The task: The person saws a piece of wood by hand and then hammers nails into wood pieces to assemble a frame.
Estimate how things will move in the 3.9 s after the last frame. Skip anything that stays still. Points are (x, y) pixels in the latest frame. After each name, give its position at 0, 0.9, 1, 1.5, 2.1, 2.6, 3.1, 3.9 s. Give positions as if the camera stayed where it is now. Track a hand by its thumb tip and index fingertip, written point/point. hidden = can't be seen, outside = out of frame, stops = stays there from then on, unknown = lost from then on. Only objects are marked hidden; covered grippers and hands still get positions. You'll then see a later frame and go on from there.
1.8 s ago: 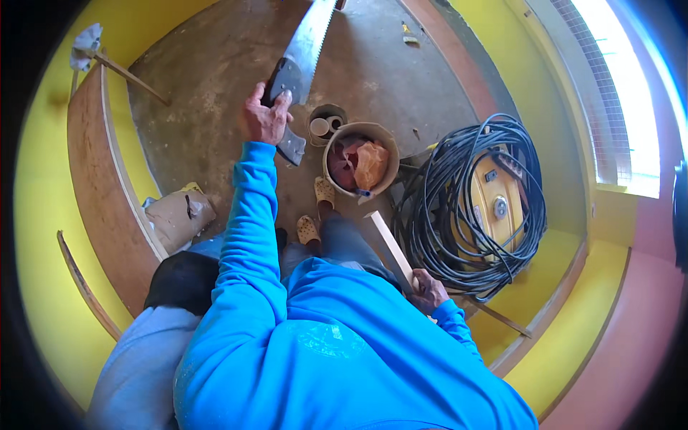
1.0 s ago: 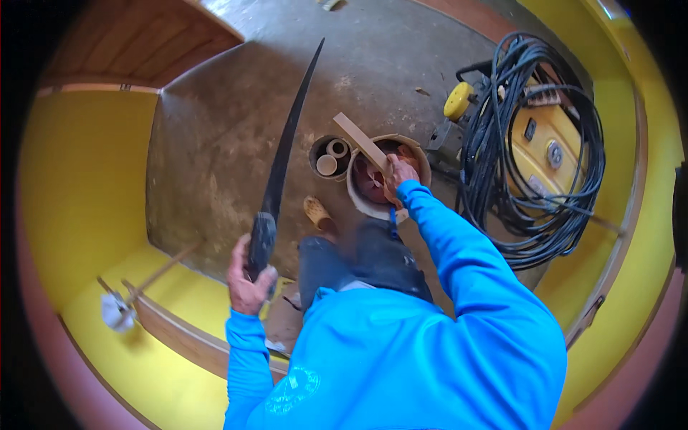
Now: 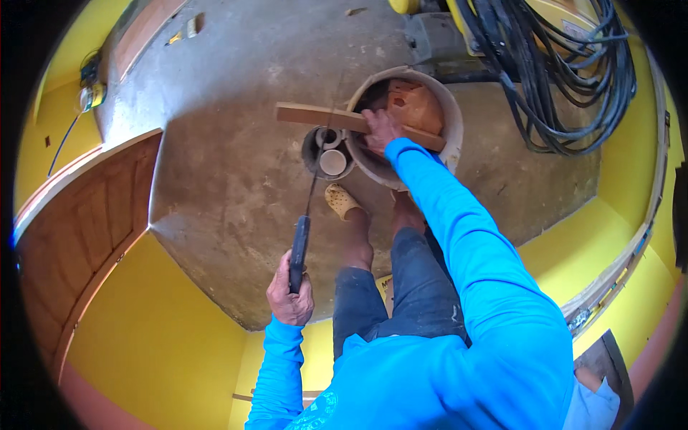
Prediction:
hand saw with black handle: (312, 193) (307, 168) (305, 167) (315, 167) (336, 179) (325, 181) (323, 167) (327, 133)
short wooden batten: (361, 123) (359, 93) (371, 98) (375, 101) (376, 97) (381, 84) (378, 81) (368, 86)
left hand: (300, 273)/(290, 249) (294, 254)/(284, 226) (293, 255)/(283, 227) (305, 255)/(294, 227) (333, 233)/(319, 210) (320, 225)/(311, 198) (318, 209)/(308, 183) (319, 187)/(315, 163)
right hand: (367, 131)/(363, 114) (356, 106)/(369, 90) (358, 106)/(372, 87) (361, 105)/(375, 88) (361, 95)/(376, 91) (366, 73)/(382, 71) (366, 70)/(387, 72) (359, 80)/(376, 78)

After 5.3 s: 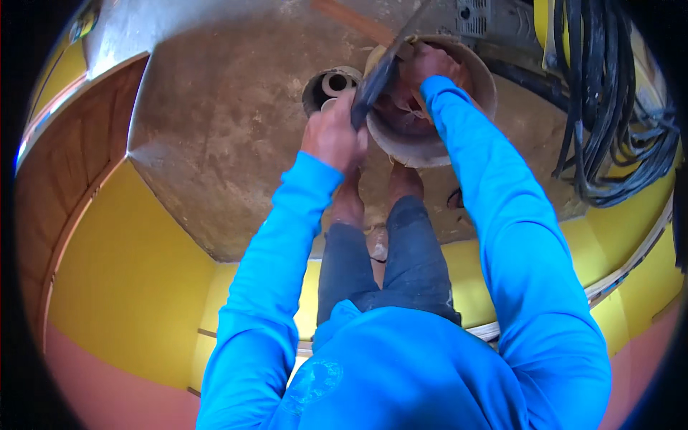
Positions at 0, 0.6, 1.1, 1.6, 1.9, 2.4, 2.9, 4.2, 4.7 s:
hand saw with black handle: (382, 70) (381, 106) (376, 111) (372, 117) (384, 56) (390, 51) (395, 46) (352, 156) (352, 151)
short wooden batten: (409, 52) (432, 64) (434, 64) (435, 64) (411, 53) (412, 54) (418, 53) (454, 51) (456, 53)
left hand: (355, 125)/(356, 96) (339, 179)/(342, 147) (329, 189)/(333, 157) (328, 193)/(330, 160) (353, 127)/(355, 96) (358, 123)/(357, 90) (365, 118)/(366, 91) (327, 210)/(328, 180) (325, 217)/(322, 178)
right hand: (413, 58)/(419, 47) (427, 65)/(434, 56) (427, 65)/(434, 58) (429, 64)/(435, 56) (417, 61)/(423, 53) (418, 63)/(423, 54) (418, 59)/(429, 52) (439, 54)/(458, 48) (440, 56)/(455, 49)

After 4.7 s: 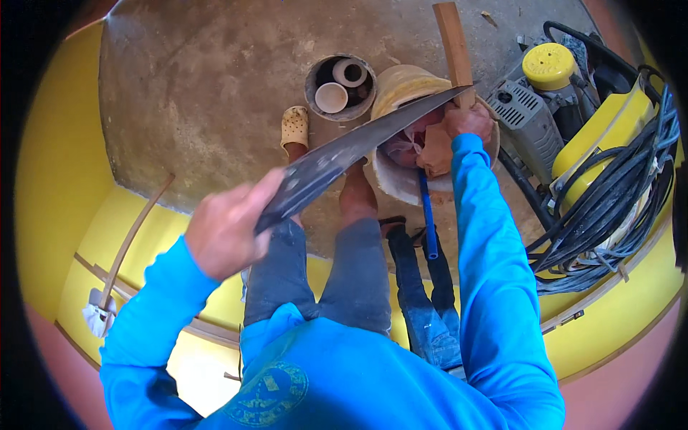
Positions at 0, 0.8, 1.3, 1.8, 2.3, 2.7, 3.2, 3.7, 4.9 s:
hand saw with black handle: (353, 147) (419, 115) (410, 123) (402, 127) (393, 122) (428, 91) (412, 104) (415, 109) (347, 138)
short wooden batten: (467, 105) (443, 97) (445, 98) (447, 97) (439, 107) (433, 99) (442, 101) (458, 104) (474, 103)
left hand: (280, 206)/(301, 160) (334, 176)/(359, 134) (328, 184)/(352, 139) (316, 192)/(346, 149) (291, 199)/(321, 156) (348, 139)/(369, 106) (328, 156)/(351, 117) (342, 158)/(358, 129) (283, 180)/(307, 140)
right hand: (452, 100)/(466, 101) (437, 97)/(445, 100) (439, 100)/(447, 101) (440, 102)/(449, 104) (436, 103)/(442, 101) (432, 101)/(438, 98) (432, 107)/(445, 104) (441, 103)/(455, 105) (456, 104)/(469, 106)

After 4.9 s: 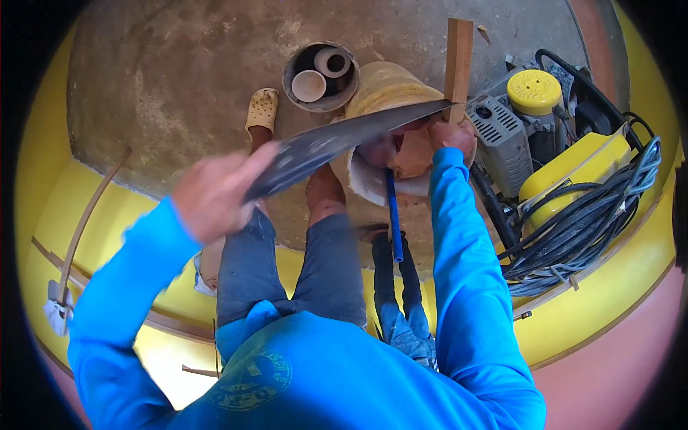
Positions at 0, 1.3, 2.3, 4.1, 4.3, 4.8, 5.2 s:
hand saw with black handle: (335, 140) (516, 161) (487, 149) (567, 313) (574, 300) (563, 264) (557, 321)
short wooden batten: (454, 116) (430, 107) (419, 124) (352, 355) (377, 357) (439, 347) (468, 332)
left hand: (262, 176)/(293, 136) (321, 161)/(348, 129) (278, 115)/(303, 84) (574, 247)/(577, 220) (568, 231)/(582, 211) (495, 163)/(531, 162) (532, 246)/(546, 234)
right hand: (436, 114)/(447, 118) (423, 113)/(430, 112) (412, 108)/(416, 104) (372, 348)/(381, 354) (390, 350)/(398, 355) (452, 340)/(456, 343) (479, 333)/(474, 336)

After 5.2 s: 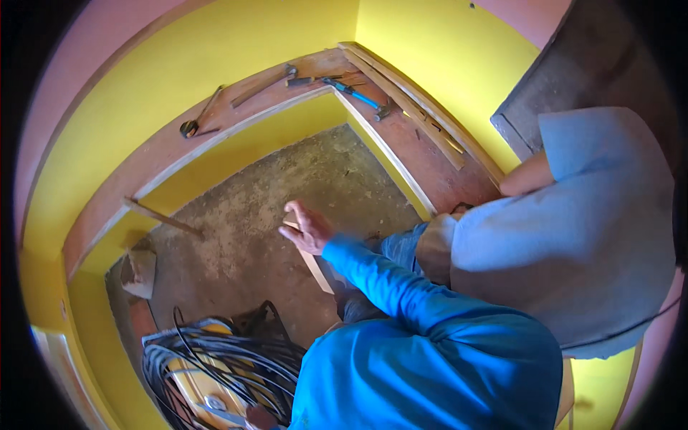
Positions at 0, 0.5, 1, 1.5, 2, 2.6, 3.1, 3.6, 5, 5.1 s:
hand saw with black handle: (231, 417) (371, 336) stops
short wooden batten: (308, 253) (251, 188) (299, 116) (403, 183) (426, 218) (424, 213) (426, 211) (425, 206) (427, 196) (427, 196)
long wooden strip: (406, 104) (406, 104) (406, 104) (406, 104) (403, 117) (397, 117) (401, 121) (404, 114) (409, 107) (408, 106)
left hand: (264, 398)/(247, 393) (295, 243)/(296, 226) (318, 124)/(317, 109) (392, 149)/(410, 142) (441, 172)/(444, 170) (437, 176)/(444, 176) (442, 184)/(447, 182) (436, 181)/(450, 187) (437, 178)/(448, 178) (437, 179)/(448, 178)
right hand: (284, 224)/(292, 205) (243, 198)/(245, 178) (365, 150)/(366, 149) (445, 173)/(449, 175) (451, 200)/(463, 204) (447, 199)/(460, 203) (448, 195)/(459, 199) (445, 193)/(456, 198) (425, 200)/(451, 191) (426, 199)/(451, 190)

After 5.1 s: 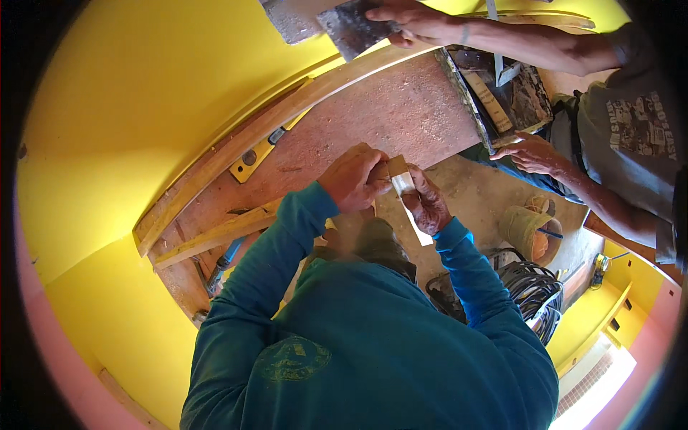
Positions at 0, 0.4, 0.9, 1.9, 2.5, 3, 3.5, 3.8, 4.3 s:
short wooden batten: (411, 202) (407, 200) (400, 193) (386, 200) (387, 201) (384, 200) (382, 196) (382, 196) (384, 201)
long wooden strip: (261, 216) (262, 212) (255, 200) (243, 206) (243, 206) (241, 208) (239, 208) (236, 210) (243, 209)
left hand: (386, 180)/(385, 158) (385, 174)/(379, 152) (374, 150)/(368, 140) (357, 155)/(354, 145) (358, 156)/(357, 146) (359, 154)/(356, 146) (356, 154)/(355, 146) (354, 154)/(354, 146) (350, 168)/(351, 141)
right hand: (405, 194)/(410, 166) (400, 188)/(406, 159) (387, 163)/(387, 139) (373, 169)/(370, 144) (373, 168)/(370, 145) (364, 180)/(373, 142) stops

